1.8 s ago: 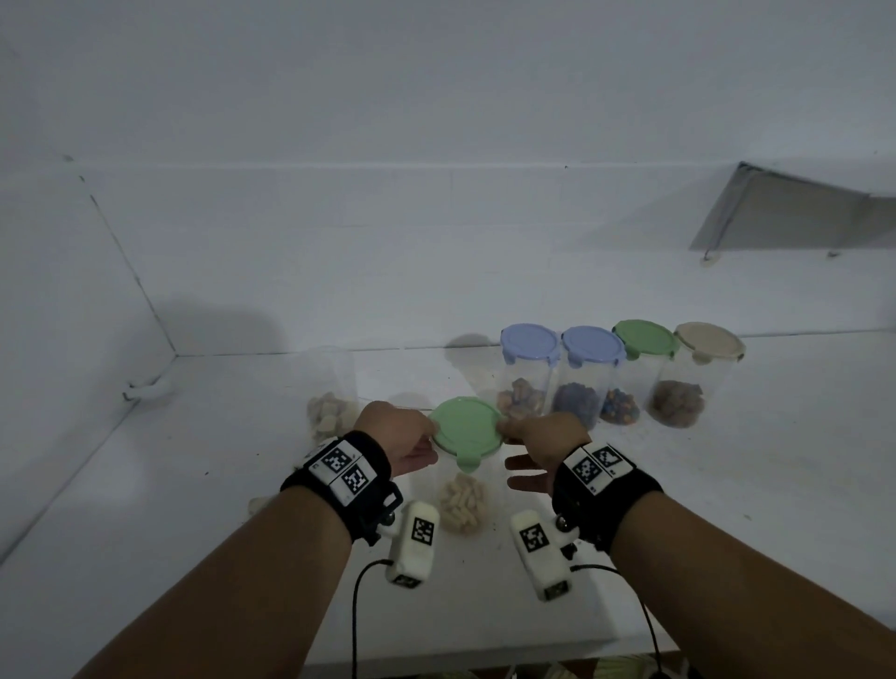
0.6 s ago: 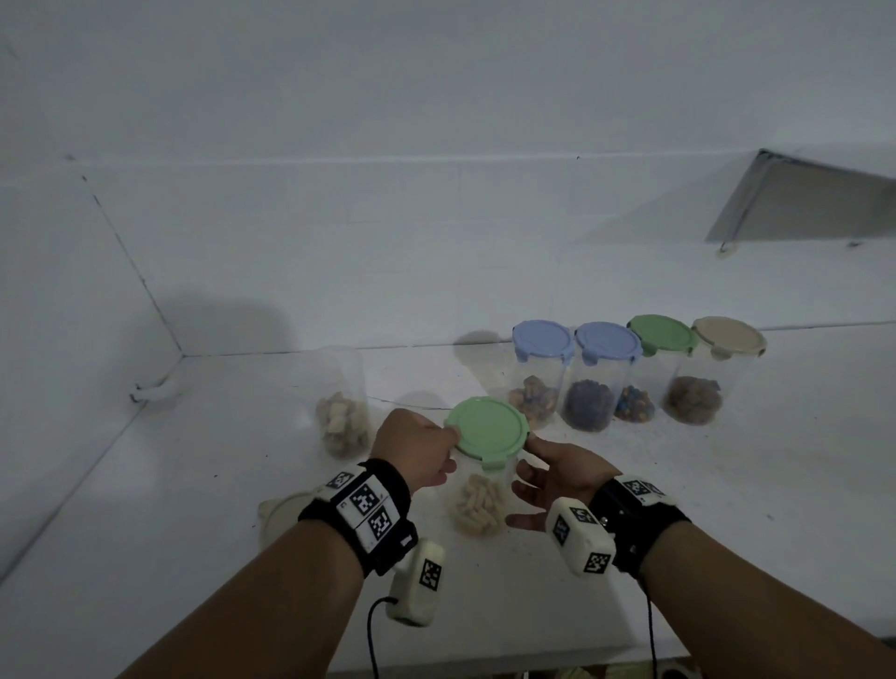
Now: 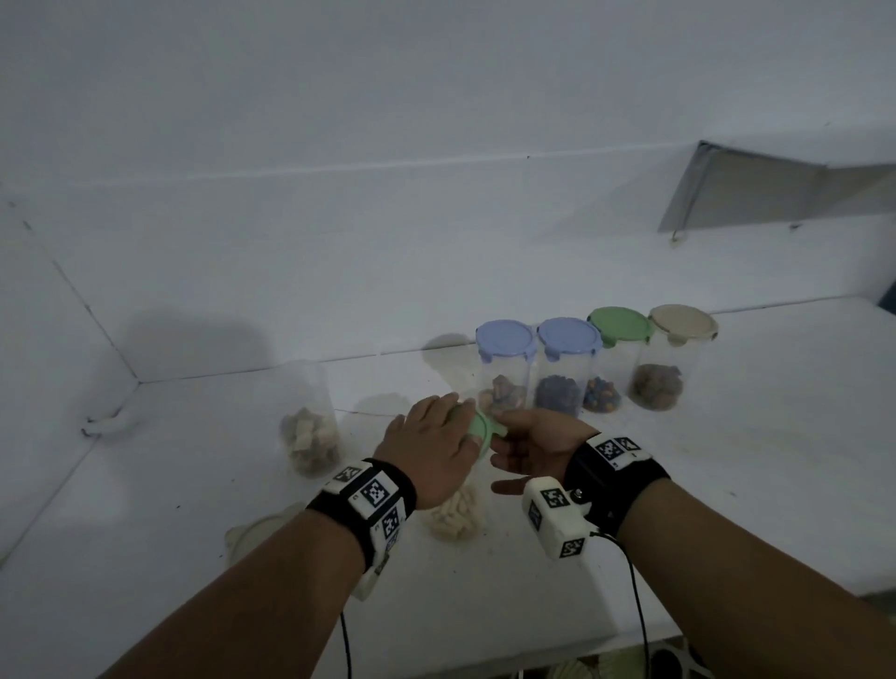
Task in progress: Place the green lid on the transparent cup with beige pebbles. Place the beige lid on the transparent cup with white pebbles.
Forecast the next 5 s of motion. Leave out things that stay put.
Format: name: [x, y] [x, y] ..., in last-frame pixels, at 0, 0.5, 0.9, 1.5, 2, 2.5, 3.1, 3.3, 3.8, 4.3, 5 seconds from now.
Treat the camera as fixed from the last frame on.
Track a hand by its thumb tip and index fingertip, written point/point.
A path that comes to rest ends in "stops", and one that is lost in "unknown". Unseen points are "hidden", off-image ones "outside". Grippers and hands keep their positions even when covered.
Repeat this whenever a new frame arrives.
green lid: [477, 431] [473, 427] [480, 426] [475, 426] [476, 426] [480, 429] [480, 427] [472, 424] [460, 426] [444, 345] [440, 343]
transparent cup with beige pebbles: [455, 501] [455, 501] [455, 501] [455, 501] [455, 501] [455, 501] [455, 501] [455, 501] [455, 501] [447, 394] [441, 380]
left hand: [472, 437]/[469, 402] [475, 435]/[473, 400] [474, 433]/[475, 398] [474, 432]/[475, 400] [473, 433]/[472, 400] [477, 435]/[473, 401] [478, 435]/[474, 402] [476, 436]/[472, 402] [488, 459]/[454, 387] [462, 379]/[423, 328] [336, 448]/[332, 452]
right hand: [487, 423]/[490, 436] [483, 431]/[491, 433] [493, 435]/[494, 441] [491, 446]/[486, 437] [492, 426]/[494, 432] [489, 431]/[494, 439] [493, 418]/[498, 436] [481, 424]/[494, 437] [484, 413]/[492, 430] [520, 353]/[514, 343] [407, 457]/[406, 456]

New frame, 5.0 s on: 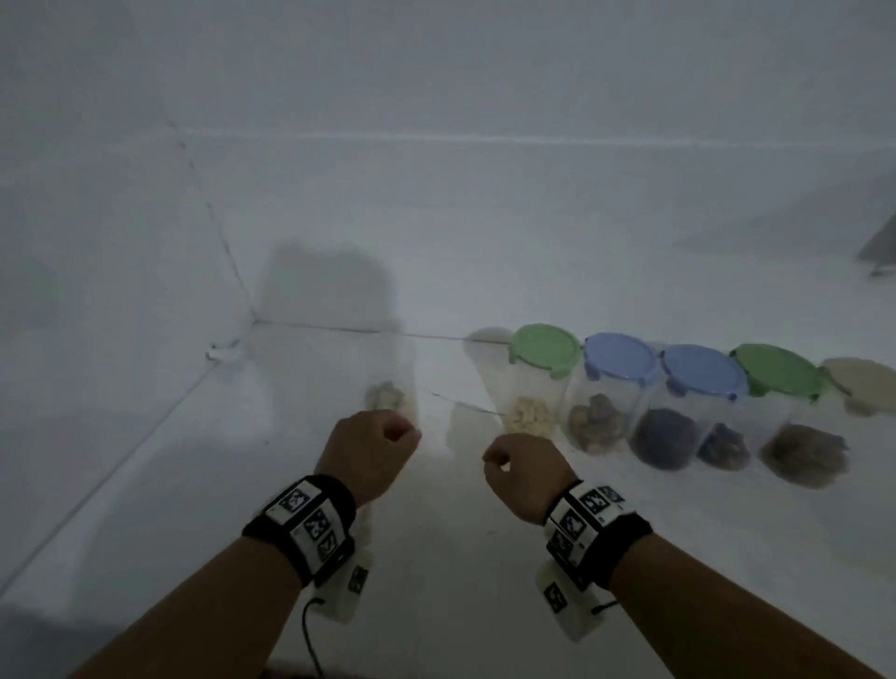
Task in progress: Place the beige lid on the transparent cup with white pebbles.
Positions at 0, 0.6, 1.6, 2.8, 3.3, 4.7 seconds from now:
beige lid: hidden [292, 501] [444, 397] [465, 413] [476, 414] [476, 412]
transparent cup with white pebbles: [386, 388] [386, 388] [471, 468] stops
left hand: [416, 434]/[411, 436] [301, 441]/[305, 434] [480, 484]/[486, 421] [461, 389]/[465, 394] [467, 390]/[474, 378] [462, 401]/[470, 377]
right hand: [486, 463]/[484, 459] [308, 550]/[337, 487] [455, 438]/[491, 375] [466, 460]/[470, 384] [508, 458]/[491, 404] [514, 454]/[497, 419]

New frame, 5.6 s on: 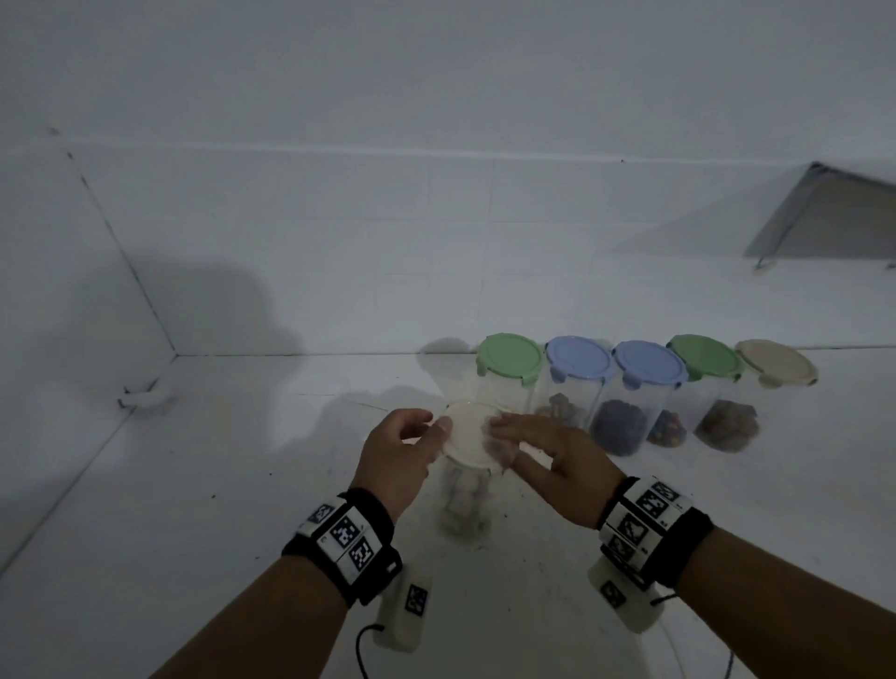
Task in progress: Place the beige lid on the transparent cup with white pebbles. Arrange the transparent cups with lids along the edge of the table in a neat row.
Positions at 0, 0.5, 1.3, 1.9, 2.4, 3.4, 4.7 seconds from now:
green lid: [510, 356] [510, 356] [510, 356] [510, 356] [510, 356] [510, 356] [441, 294]
transparent cup with beige pebbles: [504, 393] [504, 393] [504, 393] [504, 393] [504, 393] [504, 393] [443, 335]
beige lid: [473, 434] [473, 433] [470, 433] [472, 433] [469, 435] [428, 379] [392, 296]
transparent cup with white pebbles: [466, 494] [466, 494] [466, 494] [466, 494] [463, 490] [426, 426] [394, 334]
left hand: [441, 416]/[436, 417] [435, 422]/[443, 423] [459, 393]/[459, 409] [439, 405]/[448, 417] [431, 448]/[439, 423] [449, 437]/[407, 401] [409, 341]/[376, 320]
right hand: [502, 447]/[492, 433] [486, 423]/[500, 404] [484, 423]/[489, 412] [489, 422]/[518, 424] [492, 418]/[500, 433] [526, 389]/[530, 383] [441, 320]/[456, 285]

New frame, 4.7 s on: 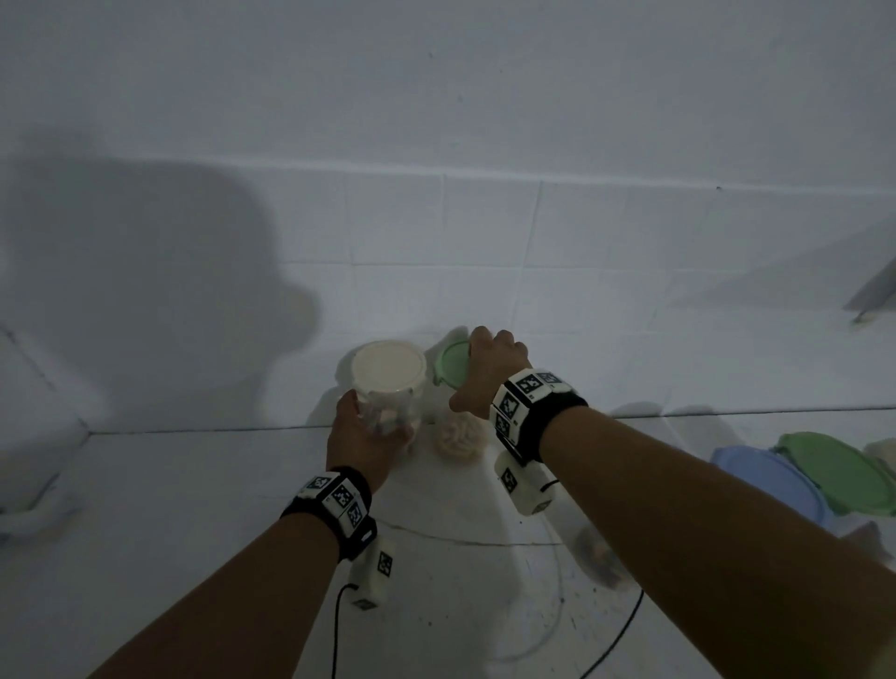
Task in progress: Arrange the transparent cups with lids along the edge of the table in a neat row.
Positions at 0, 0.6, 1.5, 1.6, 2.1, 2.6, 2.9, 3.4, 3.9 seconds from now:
blue-lidded cup with brownish pebbles: [602, 553] [602, 553] [610, 480] [586, 455] [546, 395] [537, 399] stops
blue-lidded cup with dark blue pebbles: [763, 490] [763, 490] [667, 470] [645, 449] [608, 395] stops
green-lidded cup with multicolored pebbles: [834, 483] [834, 483] [834, 483] [834, 483] [834, 483] [834, 483] [834, 483] [836, 504] [717, 404]
beige-lidded cup with brown pebbles: [883, 456] [883, 456] [883, 456] [883, 456] [883, 456] [883, 456] [883, 456] [891, 503] [774, 410]
left hand: [411, 426]/[365, 393] [531, 525]/[499, 467] [639, 511]/[559, 466] [602, 487]/[550, 454] [568, 433]/[529, 424] [576, 457]/[553, 450] [785, 565]/[735, 511] [833, 532]/[760, 500] [725, 445]/[681, 434]
right hand: [458, 404]/[477, 351] [710, 473]/[711, 429] [672, 512]/[704, 498] [649, 486]/[679, 472] [602, 428]/[626, 416] [655, 467]/[663, 455] outside [874, 538]/[885, 509] [765, 436]/[782, 415]

